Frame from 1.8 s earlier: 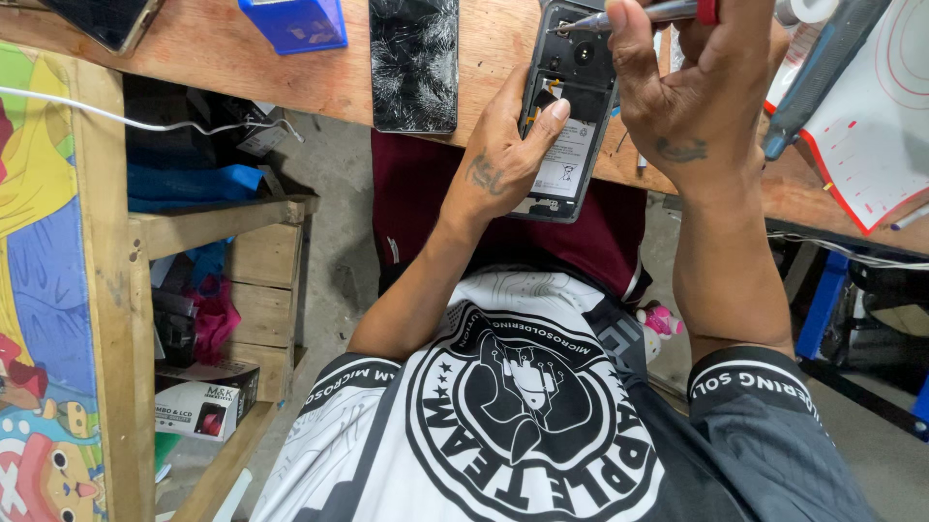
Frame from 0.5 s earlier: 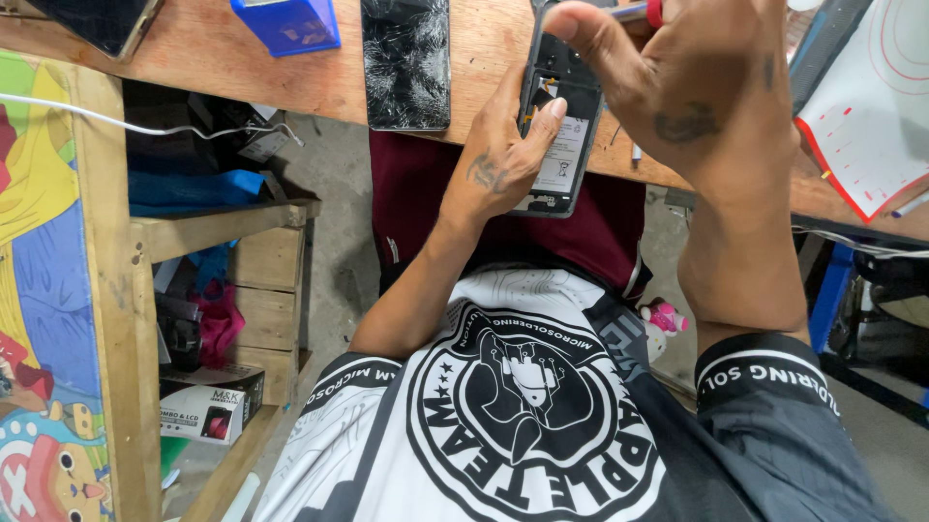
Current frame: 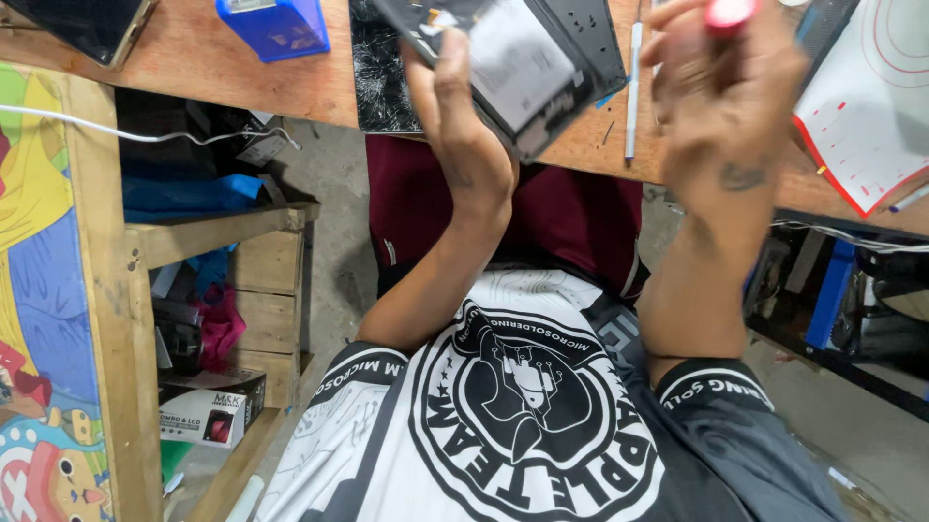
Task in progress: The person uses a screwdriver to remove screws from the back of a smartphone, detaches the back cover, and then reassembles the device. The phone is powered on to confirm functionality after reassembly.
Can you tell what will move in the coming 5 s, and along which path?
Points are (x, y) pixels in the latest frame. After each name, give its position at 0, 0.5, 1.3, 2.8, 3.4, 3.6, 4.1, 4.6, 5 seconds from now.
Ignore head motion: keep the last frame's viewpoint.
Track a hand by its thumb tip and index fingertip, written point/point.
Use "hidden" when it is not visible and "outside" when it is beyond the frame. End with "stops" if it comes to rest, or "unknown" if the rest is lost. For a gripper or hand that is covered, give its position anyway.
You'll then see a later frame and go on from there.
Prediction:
opened black smartphone with white battery: (486, 51) (587, 73) (487, 99) (521, 113) stops
silver screwdriver with red cap: (723, 29) (657, 32) (584, 36) (594, 12) (664, 4) (648, 8) (649, 6) (623, 7) (640, 13)
left hand: (446, 59)/(433, 20) (392, 122)/(498, 103) (467, 73)/(494, 62) (516, 84)/(534, 77) (522, 84)/(536, 75) (522, 85)/(537, 73) stops
right hand: (672, 24)/(670, 32) outside (579, 38)/(572, 33) (584, 24)/(574, 20) (664, 17)/outside (654, 12)/outside (659, 11)/outside (649, 16)/(691, 24) (651, 58)/(668, 48)

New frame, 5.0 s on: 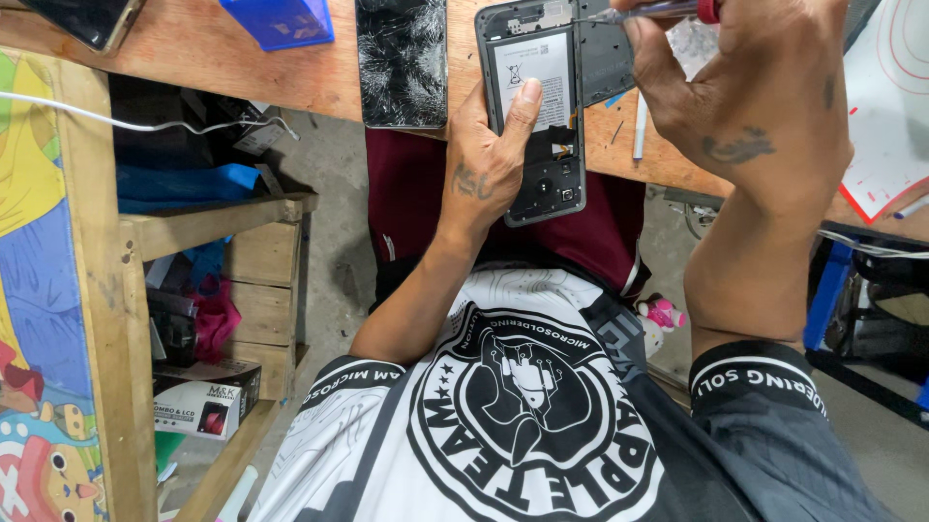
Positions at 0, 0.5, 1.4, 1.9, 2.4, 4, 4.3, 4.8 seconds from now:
silver screwdriver with red cap: (653, 12) (653, 14) (630, 14) (618, 27) (610, 37) hidden hidden hidden
left hand: (536, 84)/(546, 70) (541, 90)/(552, 76) (544, 90)/(551, 78) (517, 83)/(534, 79) (512, 84)/(526, 76) (535, 89)/(547, 84) stops
right hand: (662, 58)/(680, 48) (674, 17)/(704, 38) (675, 30)/(693, 47) (681, 12)/(687, 14) (591, 43)/(592, 39) (599, 6)/(594, 4) (605, 0)/outside (592, 5)/(603, 27)

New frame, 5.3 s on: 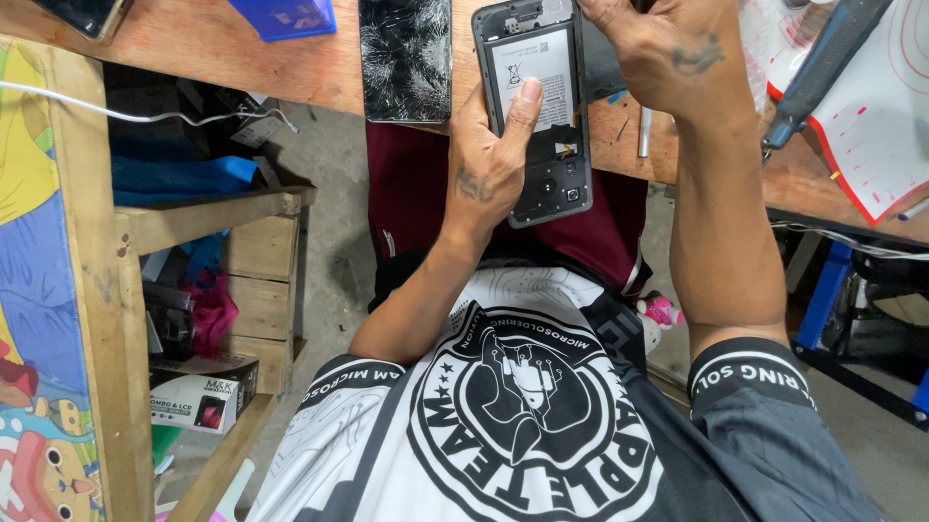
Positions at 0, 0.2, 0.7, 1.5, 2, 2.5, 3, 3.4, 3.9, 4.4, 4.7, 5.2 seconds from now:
opened black smartphone with white battery: (533, 110) (533, 110) (533, 109) (535, 108) (533, 109) (532, 110) (532, 109) (532, 110) (535, 109) (551, 99) (546, 93) (545, 94)
silver screwdriver with red cap: hidden hidden hidden (665, 23) (679, 18) (673, 24) (669, 29) (665, 29) (681, 27) (689, 43) (687, 56) (697, 61)
left hand: (535, 83)/(549, 76) (536, 86)/(550, 79) (538, 83)/(551, 74) (540, 83)/(551, 75) (538, 84)/(551, 78) (537, 85)/(550, 73) (537, 85)/(551, 75) (536, 82)/(548, 74) (539, 83)/(544, 64) (574, 79)/(555, 39) (570, 77)/(563, 50) (572, 81)/(576, 66)
right hand: outside/(602, 29) outside/(617, 34) (728, 25)/(770, 15) (648, 32)/(693, 23) (662, 31)/(712, 11) (654, 33)/(698, 23) (656, 34)/(691, 30) (649, 27)/(690, 33) (651, 24)/(704, 27) (659, 51)/(741, 41) (664, 58)/(747, 50) (673, 78)/(758, 31)

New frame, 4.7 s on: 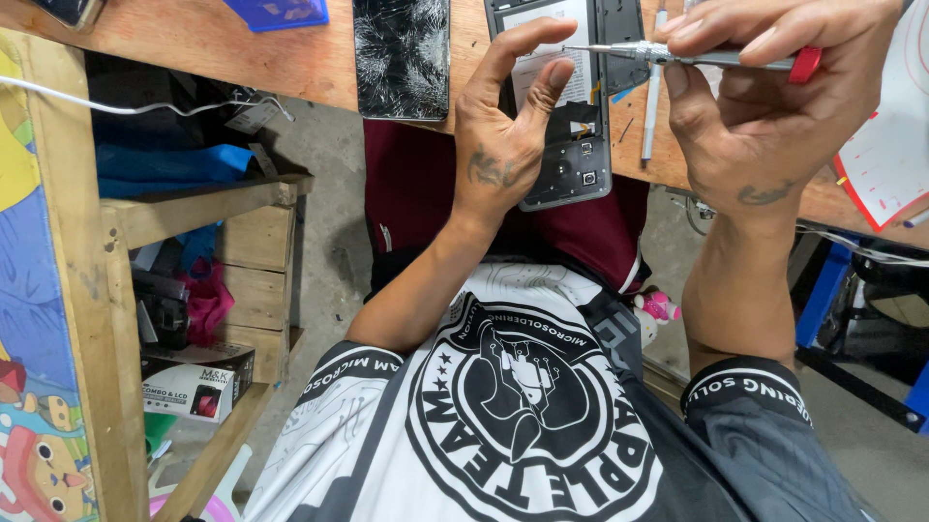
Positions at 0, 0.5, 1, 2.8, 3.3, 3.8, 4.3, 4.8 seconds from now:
opened black smartphone with white battery: (547, 90) (546, 90) (547, 93) (560, 102) (559, 107) (541, 101) stops
silver screwdriver with red cap: (694, 57) (705, 62) (701, 55) hidden hidden hidden (680, 22) (691, 21)
left hand: (573, 74)/(566, 44) (575, 77)/(579, 62) (581, 88)/(586, 70) (588, 103)/(586, 51) (585, 105)/(585, 60) (570, 91)/(563, 46) (559, 83)/(547, 38) (567, 84)/(559, 39)
right hand: (671, 57)/(757, 53) (679, 78)/(769, 32) (673, 93)/(738, 22) unknown

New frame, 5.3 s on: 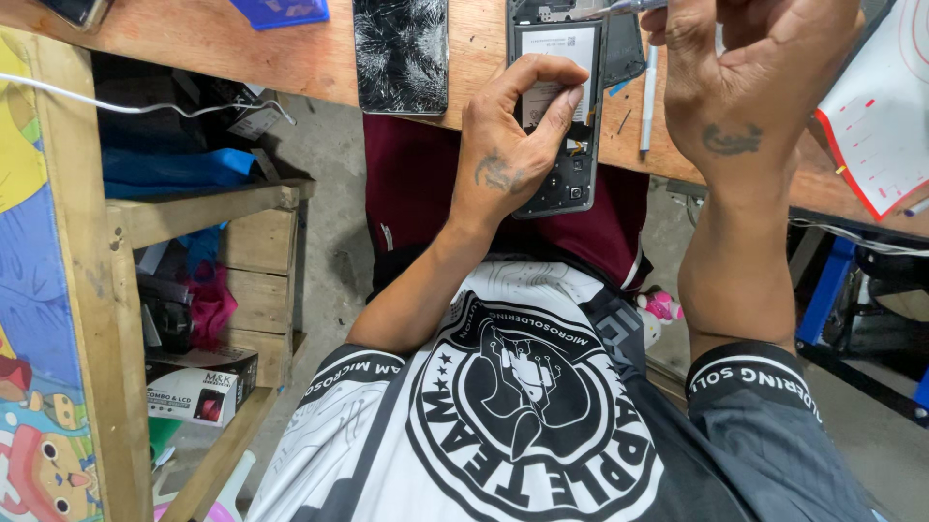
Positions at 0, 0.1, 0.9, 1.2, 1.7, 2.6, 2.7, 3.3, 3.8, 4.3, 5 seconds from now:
silver screwdriver with red cap: (639, 4) (636, 2) (634, 3) (636, 3) (632, 2) (622, 4) (650, 1) (642, 26) (653, 25) (640, 18) (640, 16)
right hand: outside outside outside outside outside (638, 18)/(671, 23) (642, 14)/(665, 25) (634, 47)/(645, 38) (604, 5)/outside outside (594, 16)/outside

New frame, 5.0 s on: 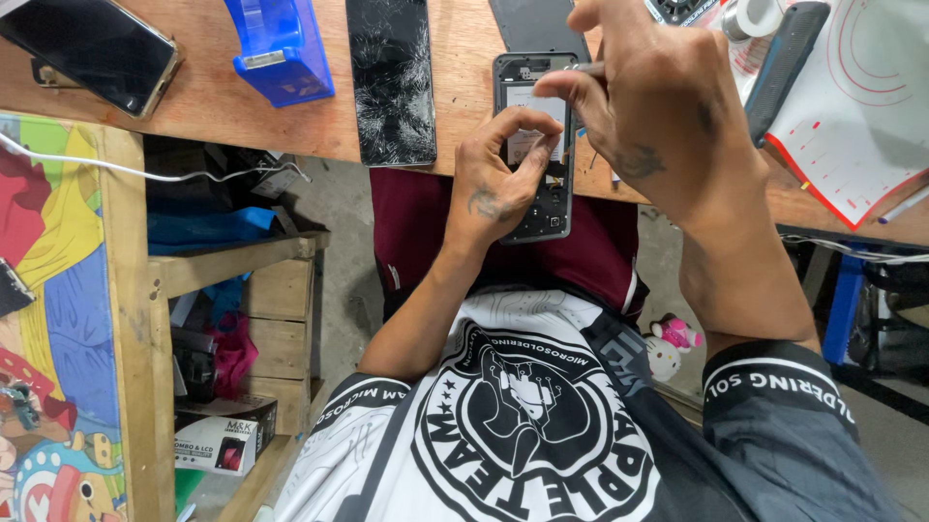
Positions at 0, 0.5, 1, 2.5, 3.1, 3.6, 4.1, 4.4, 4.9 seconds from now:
opened black smartphone with white battery: (534, 146) (524, 142) (511, 135) (517, 136) (518, 135) (531, 144) stops
silver screwdriver with red cap: (595, 70) (606, 17) (628, 23) (621, 26) (618, 29) (615, 29) (608, 29) stops
left hand: (548, 143)/(554, 131) (539, 127)/(537, 118) (526, 118)/(523, 108) (532, 119)/(529, 112) (533, 121)/(532, 112) (550, 131)/(547, 123) (555, 134)/(555, 125) stops
right hand: (557, 73)/(596, 29) (627, 16)/(647, 30) (623, 25)/(623, 30) (622, 29)/(619, 38) (636, 27)/(639, 30) (635, 33)/(645, 33) (617, 30)/(630, 28) stops

